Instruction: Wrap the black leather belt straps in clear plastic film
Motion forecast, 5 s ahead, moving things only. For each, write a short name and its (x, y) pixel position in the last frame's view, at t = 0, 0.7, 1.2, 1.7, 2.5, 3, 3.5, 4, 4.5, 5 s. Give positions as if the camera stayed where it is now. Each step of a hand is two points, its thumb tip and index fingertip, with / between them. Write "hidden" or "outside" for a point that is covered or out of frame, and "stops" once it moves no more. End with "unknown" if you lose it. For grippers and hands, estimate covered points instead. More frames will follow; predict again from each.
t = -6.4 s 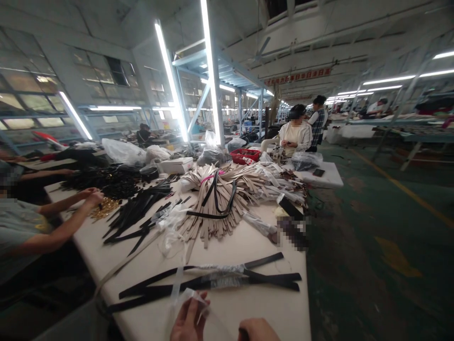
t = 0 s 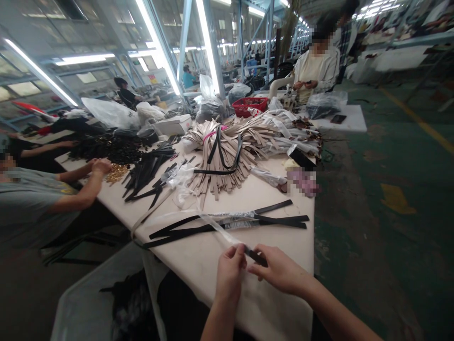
black leather strap: (257, 257) (241, 250) (246, 256) (255, 257) (221, 252) (227, 252) (223, 256) (213, 257) (222, 258) (243, 252)
clear plastic film sleeve: (216, 230) (211, 232) (206, 246) (210, 254) (179, 251) (195, 253) (190, 255) (196, 259) (206, 263) (252, 250)
left hand: (241, 244)/(244, 248) (239, 252)/(245, 255) (252, 267)/(253, 273) (245, 252)/(242, 257) (246, 254)/(244, 252) (249, 250)/(248, 250) (260, 262)/(260, 249) (245, 261)/(245, 249) (254, 261)/(255, 246) (154, 273)/(155, 273)
right hand: (253, 266)/(256, 267) (251, 261)/(254, 278) (257, 260)/(265, 276) (262, 262)/(269, 275) (260, 256)/(264, 265) (267, 254)/(274, 263) (262, 258)/(268, 270) (260, 259)/(266, 268) (265, 257)/(270, 265) (293, 239)/(293, 241)

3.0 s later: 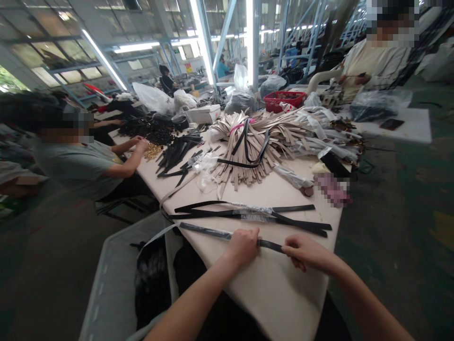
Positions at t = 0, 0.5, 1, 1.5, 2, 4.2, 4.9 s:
black leather strap: (238, 238) (234, 240) (224, 239) (232, 242) (252, 242) (258, 205) (258, 205)
clear plastic film sleeve: (209, 231) (205, 232) (210, 237) (217, 242) (262, 242) (264, 204) (264, 204)
black leather strap: (254, 166) (254, 166) (254, 166) hidden hidden (242, 231) (252, 215)
left hand: (261, 240)/(260, 240) (271, 253)/(272, 242) (255, 249)/(257, 238) (265, 251)/(267, 238) (177, 238)/(177, 238) (236, 203)/(249, 210) (214, 167)/(212, 166)
right hand: (279, 248)/(285, 258) (273, 250)/(278, 262) (272, 250)/(275, 260) (276, 250)/(280, 259) (308, 241)/(308, 243) (245, 251)/(242, 244) (249, 221)/(249, 226)

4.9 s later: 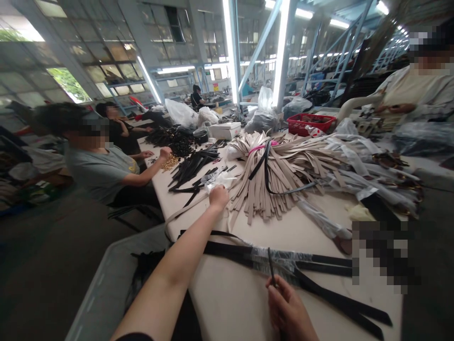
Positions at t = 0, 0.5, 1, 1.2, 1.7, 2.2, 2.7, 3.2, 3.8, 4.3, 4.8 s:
black leather strap: (272, 270) (266, 272) (267, 271) (275, 270) (279, 305) (296, 313) (293, 315) (282, 338) (269, 335) outside (258, 327)
clear plastic film sleeve: (221, 185) (221, 189) (226, 178) (233, 192) (245, 252) (257, 285) (250, 289) (244, 284) (237, 282) (214, 299) (219, 299)
left hand: (229, 193)/(227, 191) (229, 176)/(227, 175) (227, 159)/(228, 158) (234, 185)/(233, 183) (254, 270)/(249, 262) outside/(289, 333) (272, 319)/(275, 322) (262, 299)/(262, 299) (254, 319)/(258, 329) (251, 339)/outside (256, 340)/outside
right hand: (269, 286)/(267, 289) (265, 283)/(264, 289) (268, 279)/(266, 291) (271, 277)/(267, 278) (263, 323)/(267, 334) (285, 327)/(280, 336) (286, 333)/outside outside outside outside outside

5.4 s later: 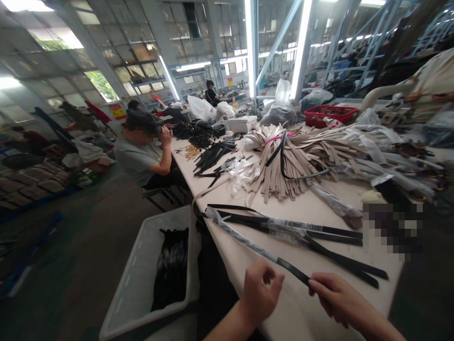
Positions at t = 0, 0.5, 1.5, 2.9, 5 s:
black leather strap: (277, 260) (263, 255) (259, 254) (270, 259) (283, 244)
clear plastic film sleeve: (241, 240) (240, 239) (244, 246) (274, 259) (288, 245)
left hand: (279, 273)/(277, 275) (294, 272)/(290, 270) (294, 278)/(295, 265) (190, 233)/(188, 242) (271, 183)/(272, 183)
right hand: (308, 282)/(313, 299) (303, 278)/(309, 293) (312, 285)/(317, 297) (218, 244)/(219, 243) unknown

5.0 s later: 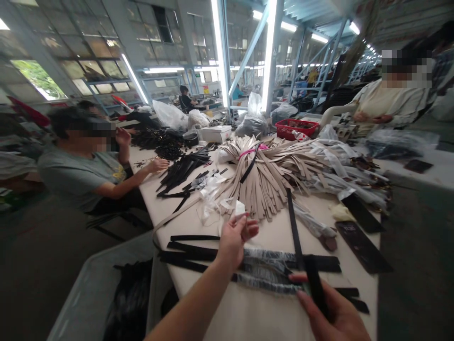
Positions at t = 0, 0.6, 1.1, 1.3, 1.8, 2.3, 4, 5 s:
clear plastic film sleeve: (238, 211) (242, 314) (223, 265) (217, 262) (228, 302) (231, 295) (218, 300) (208, 298)
left hand: (246, 216)/(247, 214) (231, 272)/(234, 265) (206, 218)/(207, 218) (202, 222)/(197, 218) outside (240, 321)/(240, 317) outside (243, 326)/(245, 331)

